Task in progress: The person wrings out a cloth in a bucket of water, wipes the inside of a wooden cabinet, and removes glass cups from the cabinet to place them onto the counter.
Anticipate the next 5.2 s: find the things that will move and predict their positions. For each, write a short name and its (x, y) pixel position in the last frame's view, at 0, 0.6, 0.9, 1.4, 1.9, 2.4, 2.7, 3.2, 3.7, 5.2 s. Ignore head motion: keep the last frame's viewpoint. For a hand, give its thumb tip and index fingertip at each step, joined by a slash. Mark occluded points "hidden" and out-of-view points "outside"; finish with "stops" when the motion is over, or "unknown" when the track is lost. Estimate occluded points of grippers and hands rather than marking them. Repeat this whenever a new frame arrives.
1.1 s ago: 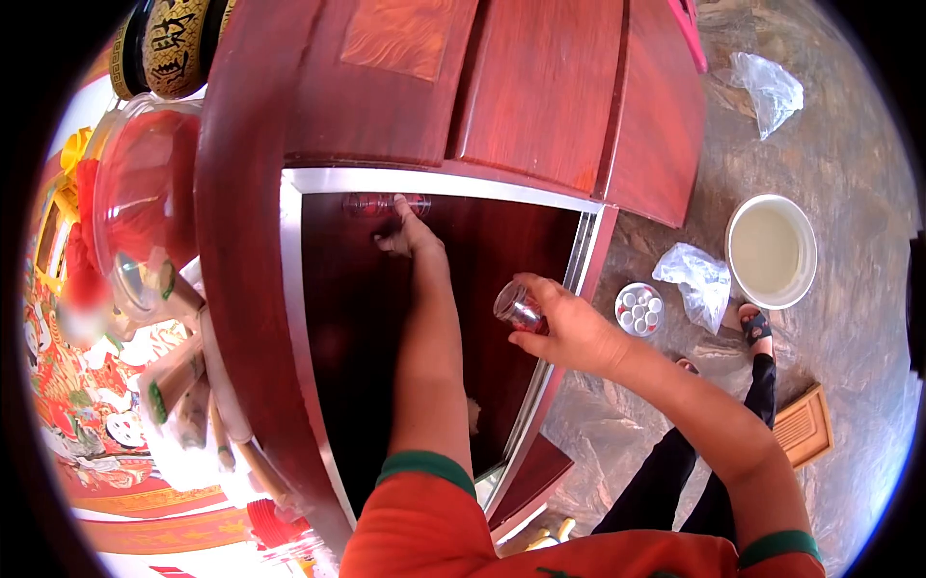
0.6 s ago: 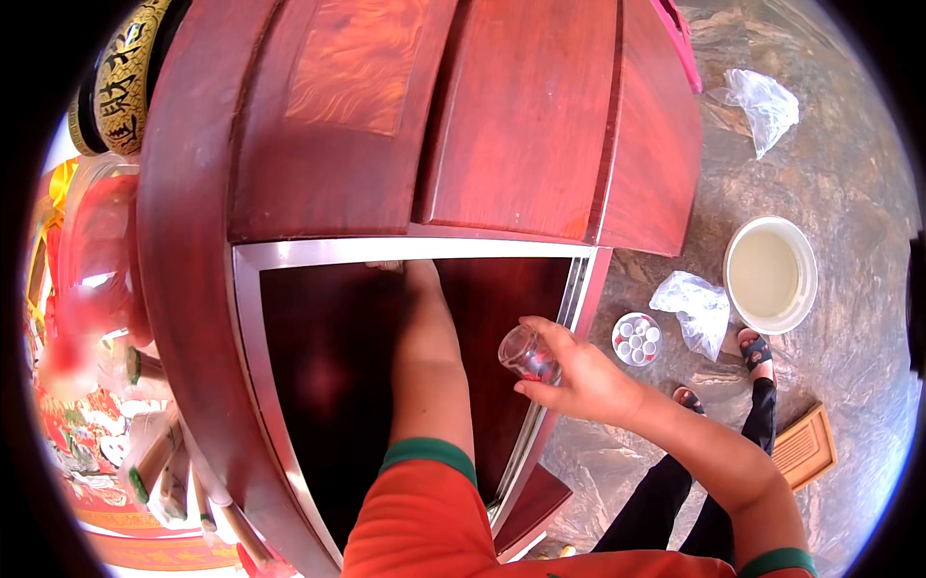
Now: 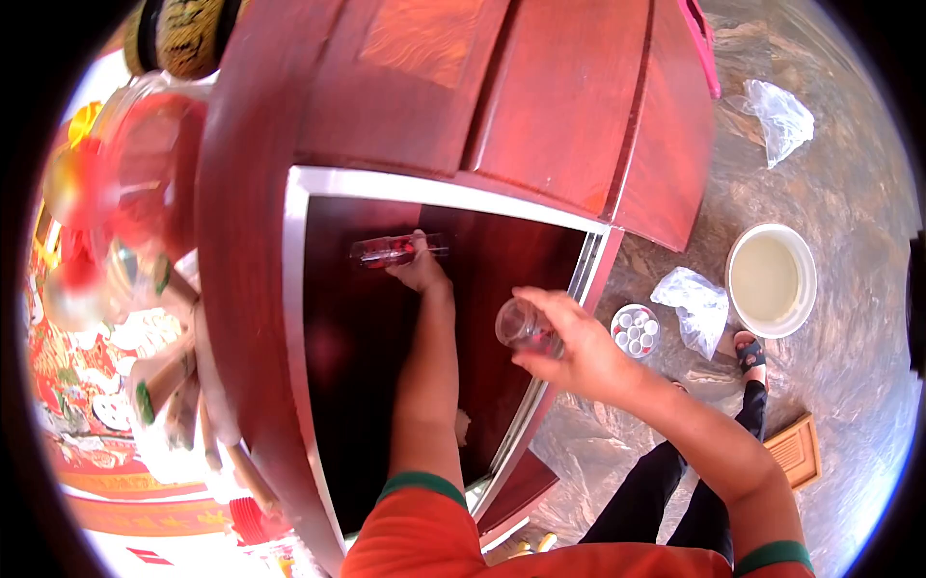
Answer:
clear glass cups with red print: (530, 328) (373, 328) (398, 337) (467, 363) (553, 391) hidden hidden (137, 398) (185, 377) (192, 381)
stack of clear glass cups with red print: (398, 250) hidden hidden hidden hidden (542, 527) outside (210, 438) (248, 421) (253, 425)
left hand: (415, 231)/(387, 242) (488, 316)/(475, 306) (483, 320)/(477, 309) (467, 321)/(471, 305) (492, 291)/(446, 288) outside/(474, 539) outside (196, 467)/(188, 448) (219, 441)/(221, 432) (222, 448)/(223, 426)
right hand: (524, 358)/(523, 290) (384, 354)/(373, 302) (400, 355)/(390, 305) (395, 340)/(386, 293) (552, 361)/(543, 368) unknown

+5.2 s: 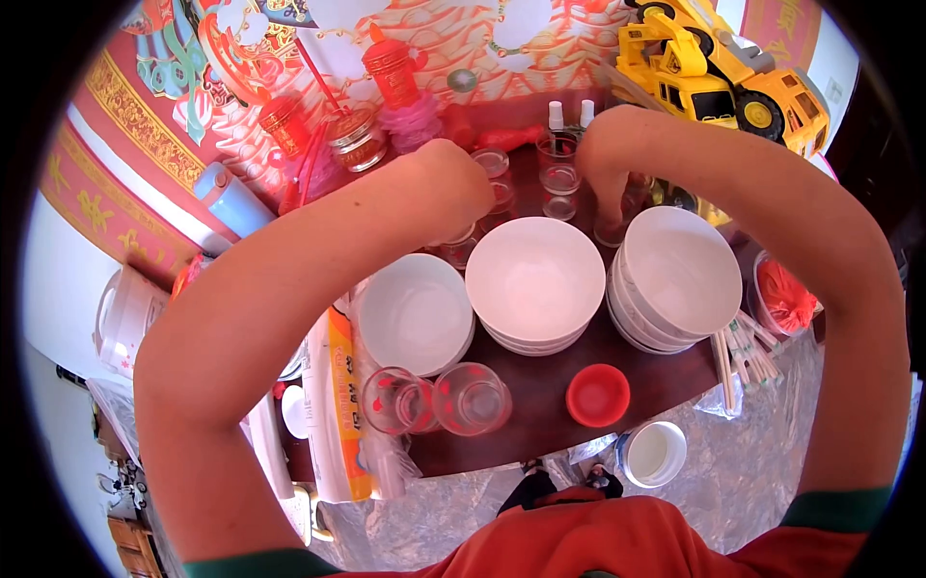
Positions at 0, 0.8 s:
stack of clear glass cups with red print: (459, 243) (551, 256)
left hand: (430, 227)/(455, 211) (391, 227)/(468, 135)
right hand: (625, 232)/(621, 190) (810, 219)/(803, 172)

